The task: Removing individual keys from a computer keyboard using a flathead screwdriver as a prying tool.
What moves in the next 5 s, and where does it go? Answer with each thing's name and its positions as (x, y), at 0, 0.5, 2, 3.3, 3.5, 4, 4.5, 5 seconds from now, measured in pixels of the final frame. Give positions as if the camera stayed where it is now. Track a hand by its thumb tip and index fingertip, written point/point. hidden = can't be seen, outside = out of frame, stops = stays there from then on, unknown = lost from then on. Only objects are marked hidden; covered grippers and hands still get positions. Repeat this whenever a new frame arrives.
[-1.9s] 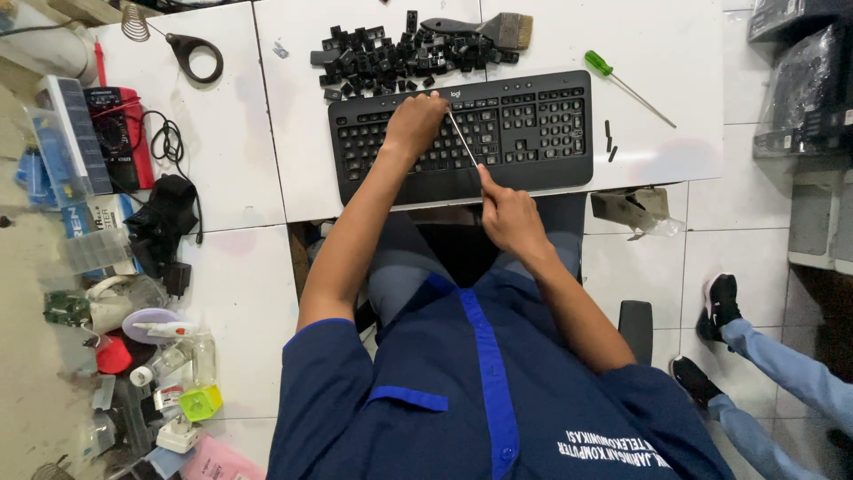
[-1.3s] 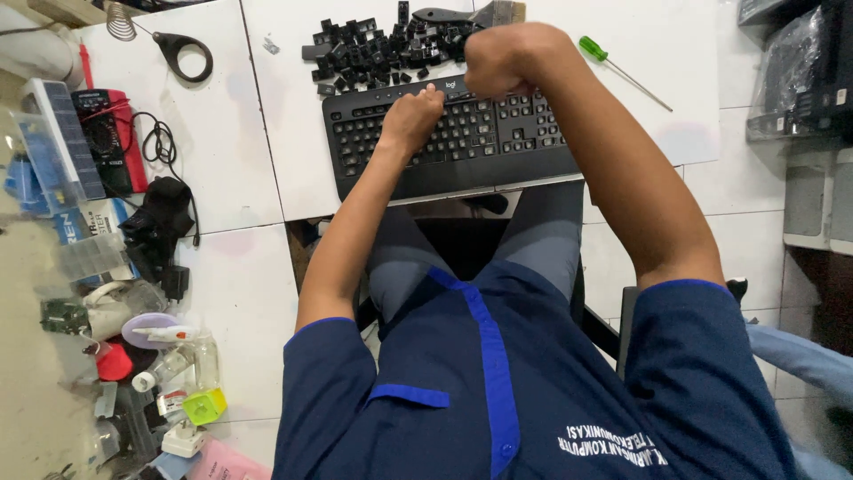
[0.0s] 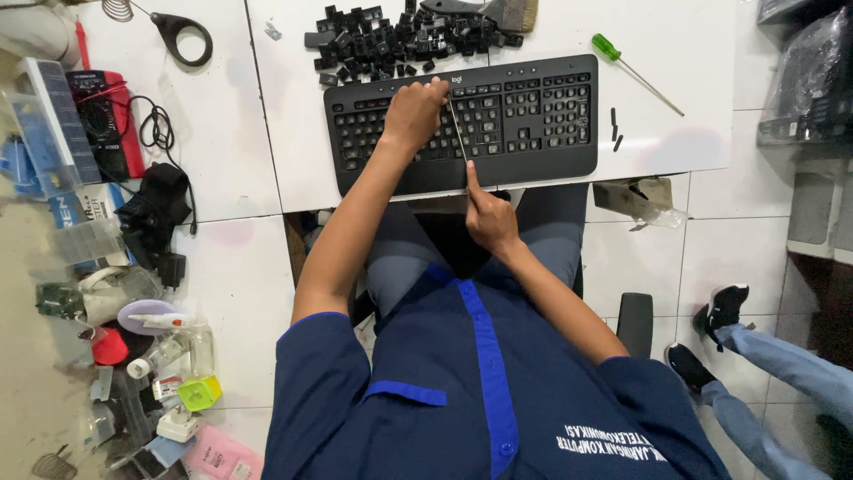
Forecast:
flathead screwdriver with dark green handle: (471, 164) (489, 163) (497, 105) (499, 155) (504, 156) (528, 112) (492, 143) (488, 157)
left hand: (432, 91)/(435, 96) (426, 70)/(420, 44) (440, 98)/(456, 81) (447, 97)/(449, 94) (447, 70)/(445, 76) (443, 90)/(444, 74) (452, 100)/(454, 89) (451, 94)/(459, 93)
right hand: (473, 197)/(469, 162) (496, 192)/(488, 160) (492, 127)/(499, 129) (506, 182)/(500, 155) (515, 187)/(504, 156) (518, 128)/(525, 128) (499, 191)/(492, 140) (499, 186)/(489, 158)

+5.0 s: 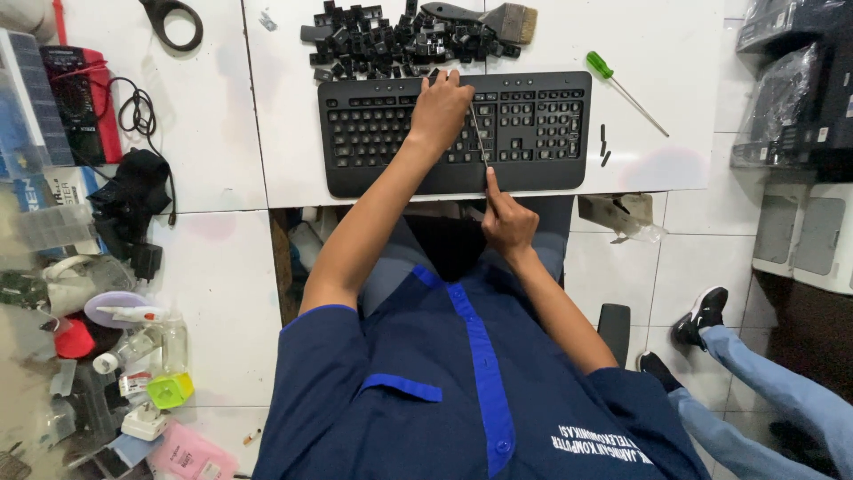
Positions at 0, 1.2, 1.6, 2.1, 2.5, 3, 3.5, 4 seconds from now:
flathead screwdriver with dark green handle: (488, 167) (503, 109) (491, 162) (487, 166) (492, 162) (502, 160) (512, 146) (545, 107)
small black keycap: (468, 93) (438, 71) stops
left hand: (453, 101)/(462, 100) (454, 97)/(464, 99) (454, 102)/(476, 87) stops
right hand: (497, 196)/(490, 168) (500, 126)/(501, 139) (495, 198)/(492, 160) (493, 192)/(489, 166) (496, 193)/(494, 162) (513, 199)/(500, 158) (527, 176)/(510, 149) (575, 121)/(549, 115)

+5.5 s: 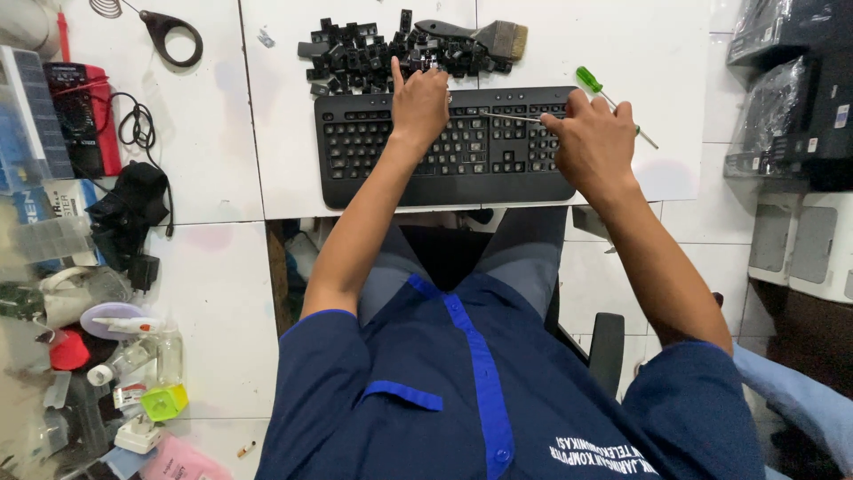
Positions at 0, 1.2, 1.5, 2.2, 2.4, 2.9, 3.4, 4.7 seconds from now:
flathead screwdriver with dark green handle: (545, 121) (536, 136) (524, 157) (538, 159) (541, 153) (537, 121) (496, 116) (524, 81)
left hand: (442, 90)/(443, 93) (463, 114)/(474, 109) (473, 116)/(470, 111) (444, 83)/(437, 63) (453, 91)/(455, 79) (470, 110)/(481, 100) (480, 102)/(479, 105) (460, 111)/(483, 102)
right hand: (569, 141)/(544, 121) (559, 153)/(536, 132) (541, 179)/(521, 154) (554, 184)/(537, 158) (560, 178)/(540, 155) (547, 133)/(542, 143) (476, 115)/(496, 108) (511, 88)/(509, 100)

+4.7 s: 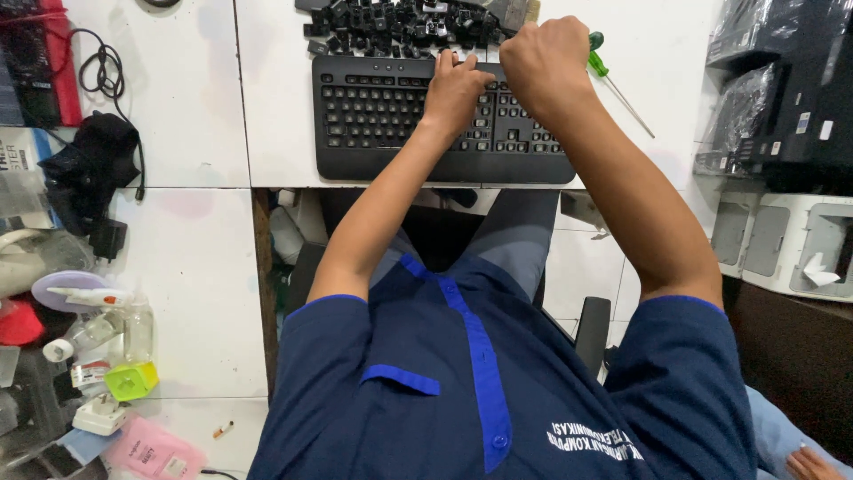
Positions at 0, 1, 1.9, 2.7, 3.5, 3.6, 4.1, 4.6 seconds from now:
flathead screwdriver with dark green handle: (540, 63) (540, 113) (540, 84) (511, 143) (493, 155) (497, 152) (515, 142) (545, 85)
left hand: (466, 89)/(490, 82) (475, 95)/(485, 77) (472, 93)/(484, 79) (474, 94)/(492, 81) (481, 93)/(488, 97) (471, 91)/(478, 95) (458, 94)/(482, 75) (465, 88)/(477, 89)
right hand: (525, 69)/(523, 81) (547, 124)/(539, 134) (544, 86)/(546, 90) (513, 177)/(516, 140) (492, 184)/(494, 151) (495, 181)/(497, 151) (521, 161)/(517, 158) (547, 77)/(541, 95)

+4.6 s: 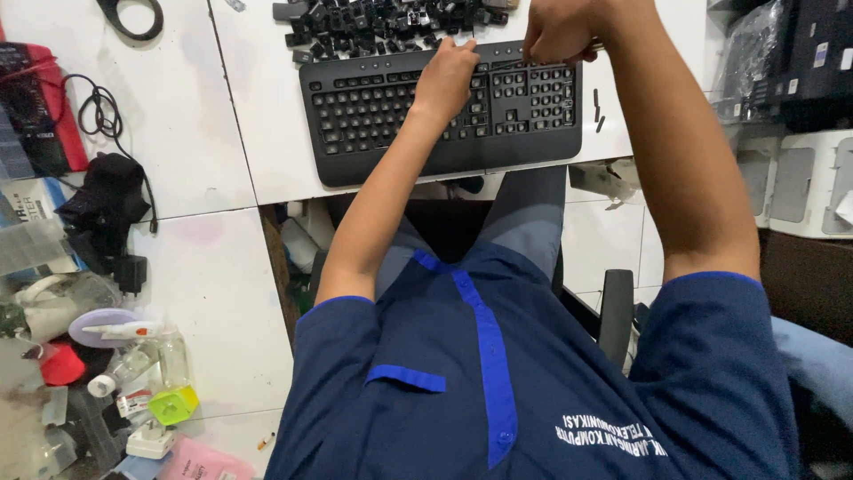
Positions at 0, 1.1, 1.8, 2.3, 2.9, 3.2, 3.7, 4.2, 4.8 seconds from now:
flathead screwdriver with dark green handle: (536, 60) (545, 71) (537, 50) (509, 121) (502, 132) (502, 132) (509, 132) (563, 136) (629, 102)
left hand: (455, 74)/(467, 73) (461, 74)/(478, 66) (457, 77)/(478, 70) (474, 81)/(482, 68) (470, 71)/(476, 80) (472, 85)/(472, 74) (473, 64)/(473, 63) (430, 27)/(425, 40) (331, 133)/(311, 105)
right hand: (536, 52)/(533, 71) (561, 78)/(562, 93) (523, 56)/(522, 60) (513, 168)/(514, 118) (507, 162)/(504, 126) (504, 163)/(505, 126) (511, 156)/(512, 128) (560, 157)/(566, 135) (627, 102)/(624, 87)

